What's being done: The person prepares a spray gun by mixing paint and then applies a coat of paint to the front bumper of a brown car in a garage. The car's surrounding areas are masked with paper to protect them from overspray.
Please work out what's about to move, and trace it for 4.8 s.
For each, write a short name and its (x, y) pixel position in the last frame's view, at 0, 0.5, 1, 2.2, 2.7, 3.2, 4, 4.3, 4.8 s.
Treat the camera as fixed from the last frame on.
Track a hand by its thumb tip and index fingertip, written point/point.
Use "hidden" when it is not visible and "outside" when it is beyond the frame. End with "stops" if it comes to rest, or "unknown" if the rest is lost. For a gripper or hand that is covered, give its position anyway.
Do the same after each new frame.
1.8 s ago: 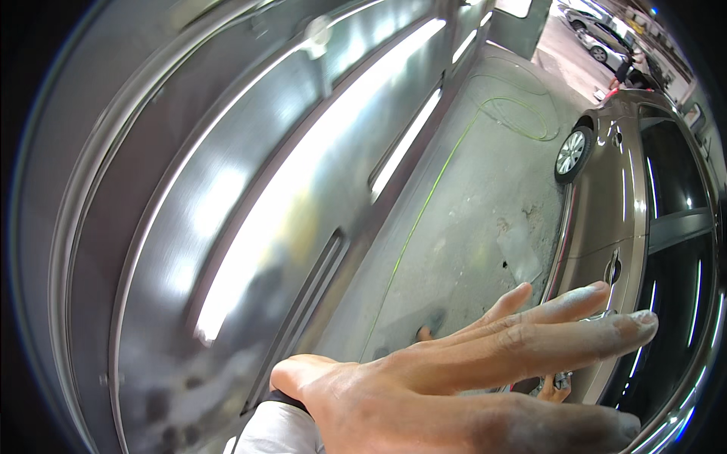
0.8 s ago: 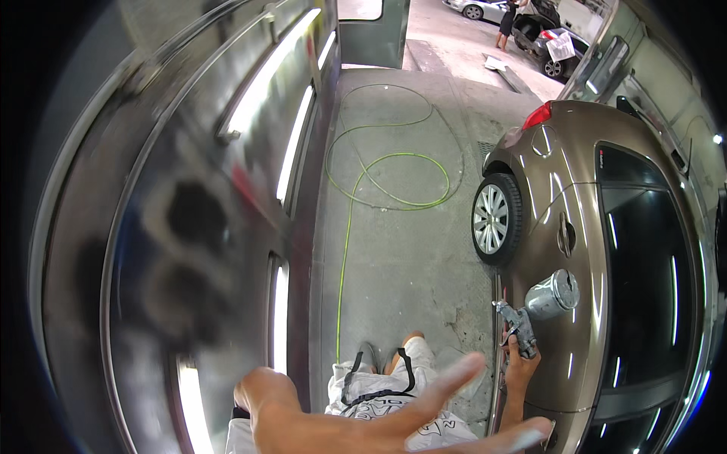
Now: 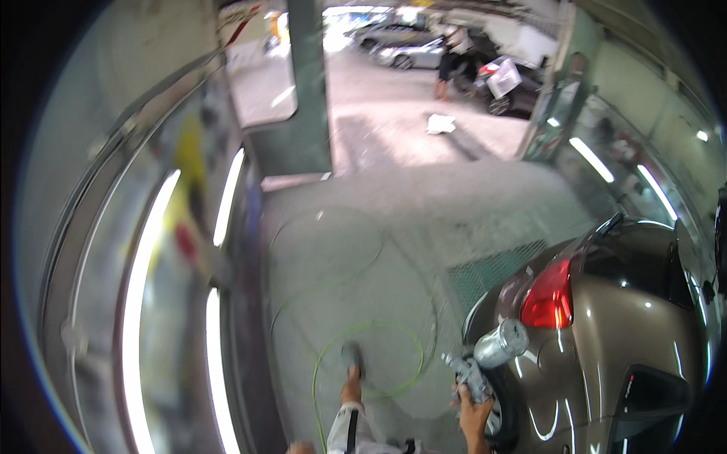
metal spray gun with paint cup: (476, 365) (451, 241) (440, 238) hidden hidden hidden hidden hidden hidden
green air hose: (369, 323) (369, 323) (369, 323) (390, 218) (417, 318) (424, 386) outside hidden hidden
left hand: (317, 439)/(315, 435) (317, 278)/(316, 279) (367, 262)/(365, 261) (436, 208)/(438, 213) (412, 373)/(404, 369) outside unknown
right hand: (466, 386)/(466, 378) (442, 250)/(447, 247) (431, 240)/(435, 242) (439, 246)/(436, 254) (406, 424)/(404, 430) unknown

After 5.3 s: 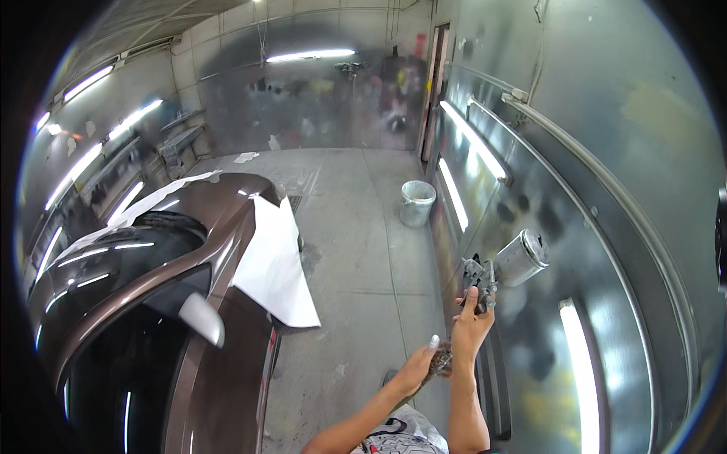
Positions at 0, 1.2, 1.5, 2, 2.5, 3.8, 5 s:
metal spray gun with paint cup: (485, 277) (408, 122) (396, 118) (374, 115) (354, 135) (344, 179) (325, 200)
green air hose: (401, 323) (377, 122) (373, 118) (335, 132) (325, 153) (350, 246) (337, 235)
left hand: (438, 341)/(451, 353) (398, 152)/(403, 154) (390, 143)/(394, 144) (374, 139)/(378, 140) (356, 154)/(360, 156) (356, 261)/(353, 264) (335, 200)/(333, 200)
right hand: (474, 286)/(469, 288) (404, 123)/(402, 131) (392, 119)/(393, 125) (371, 117)/(372, 123) (352, 138)/(353, 143) (345, 182)/(347, 187) (336, 209)/(336, 210)

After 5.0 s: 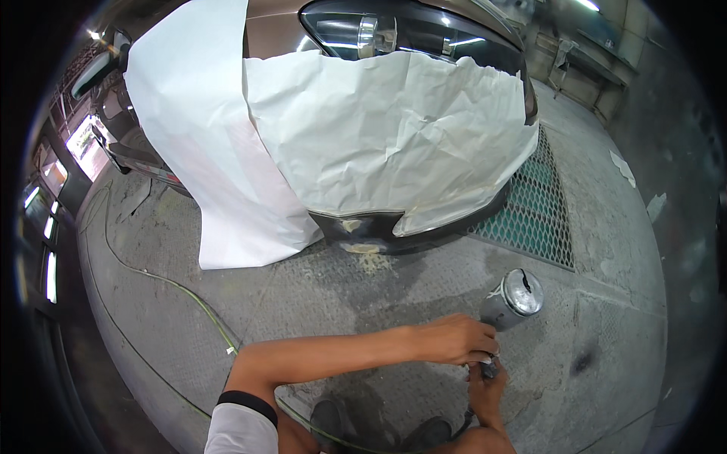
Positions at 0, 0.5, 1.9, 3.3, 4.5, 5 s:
metal spray gun with paint cup: (500, 317) (496, 317) (478, 318) (487, 334) (479, 320) (471, 324)
green air hose: (227, 338) (227, 338) (248, 381) (241, 347) (241, 347) (250, 381)
left hand: (484, 362)/(490, 351) (487, 365)/(489, 356) (279, 424)/(275, 418) (457, 395)/(465, 388) (315, 391)/(321, 381) (281, 420)/(280, 413)
right hand: (471, 360)/(471, 360) (470, 361)/(469, 362) (475, 339)/(467, 336) (480, 355)/(474, 351) (472, 337)/(464, 338) (468, 338)/(460, 339)

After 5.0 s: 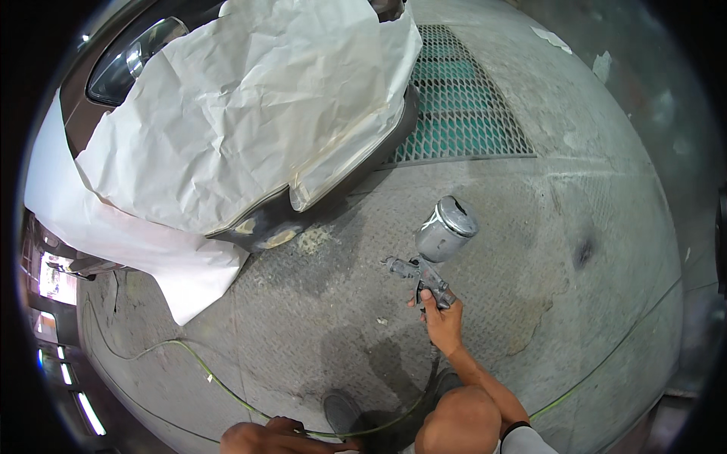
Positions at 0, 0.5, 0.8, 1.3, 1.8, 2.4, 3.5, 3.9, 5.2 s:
metal spray gun with paint cup: (425, 268) (434, 267) (444, 236) (449, 231) (434, 192) (463, 187) (437, 206) (455, 200) (411, 274)
green air hose: (252, 410) (247, 402) (250, 401) (260, 399) (248, 400) (249, 395) (261, 386) (237, 389) (204, 394)
left hand: (306, 427)/(304, 420) (307, 428)/(304, 422) (314, 427)/(311, 422) (326, 426)/(319, 417) (344, 430)/(337, 419) (326, 416)/(318, 402) (330, 415)/(329, 404) (300, 417)/(303, 406) (250, 425)/(252, 412)
right hand: (426, 287)/(421, 288) (433, 287)/(426, 283) (440, 261)/(436, 261) (452, 254)/(446, 252) (436, 220)/(436, 225) (455, 209)/(453, 215) (439, 222)/(437, 228) (445, 225)/(444, 234) (400, 289)/(398, 292)

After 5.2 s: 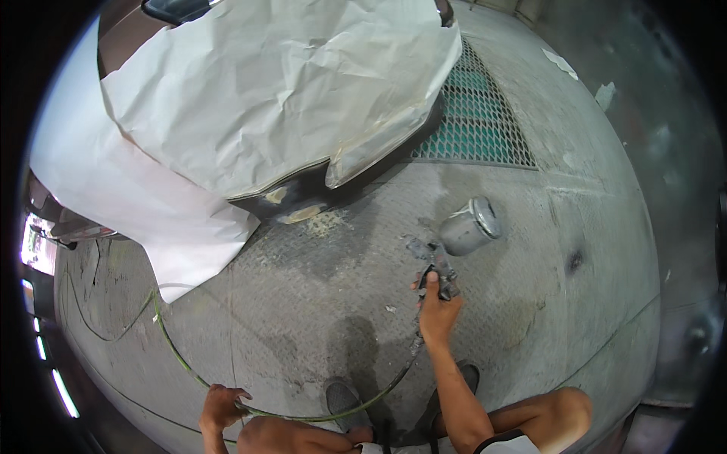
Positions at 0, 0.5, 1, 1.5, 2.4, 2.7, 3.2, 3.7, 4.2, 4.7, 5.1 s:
metal spray gun with paint cup: (438, 259) (468, 253) (426, 263) (396, 267) (368, 288) (344, 290) (401, 290) (373, 274) (360, 276) (418, 242) (435, 229)
green air hose: (202, 380) (195, 382) (199, 383) (197, 390) (192, 398) (187, 401) (195, 396) (198, 394) (205, 393) (211, 371) (206, 379)
left hand: (246, 415)/(247, 401) (244, 414)/(244, 402) (243, 418)/(245, 406) (243, 424)/(243, 410) (232, 427)/(235, 414) (229, 430)/(231, 418) (237, 424)/(239, 414) (248, 425)/(249, 414) (261, 424)/(259, 415) outside (336, 413)/(331, 412)
right hand: (429, 272)/(423, 276) (457, 265)/(449, 267) (422, 282)/(416, 285) (388, 292)/(390, 288) (363, 313)/(361, 315) (336, 316)/(343, 312) (383, 316)/(385, 313) (367, 310)/(370, 305) (357, 312)/(365, 294) (402, 268)/(405, 260) (422, 255)/(420, 250)

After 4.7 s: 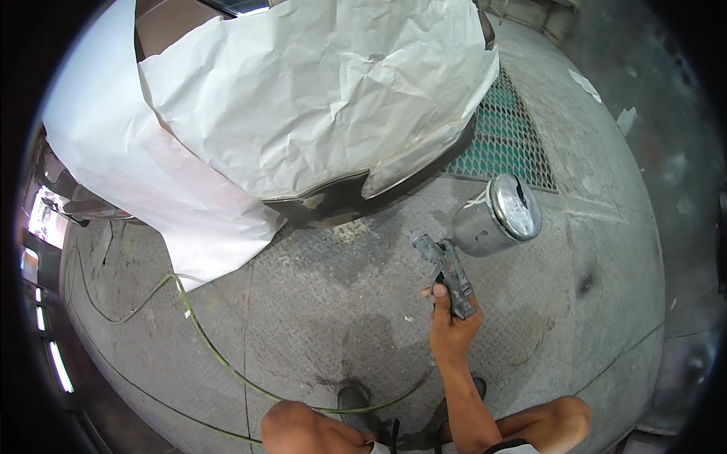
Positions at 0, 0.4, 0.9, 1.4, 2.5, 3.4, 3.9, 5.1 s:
metal spray gun with paint cup: (451, 261) (468, 249) (469, 245) (458, 238) (310, 263) (426, 278) (398, 282) (355, 280)
green air hose: (235, 372) (230, 380) (234, 377) (231, 384) (209, 398) (226, 376) (219, 389) (223, 397)
left hand: outside (347, 416)/(341, 415) (352, 414)/(346, 413) (358, 413)/(352, 412) (358, 421)/(355, 418) (351, 424)/(347, 420) (329, 446)/(327, 441) outside
right hand: (436, 285)/(436, 277) (455, 274)/(451, 268) (456, 268)/(454, 261) (447, 265)/(447, 258) (305, 301)/(318, 265) (401, 309)/(411, 296) (387, 315)/(394, 297) (358, 312)/(361, 302)

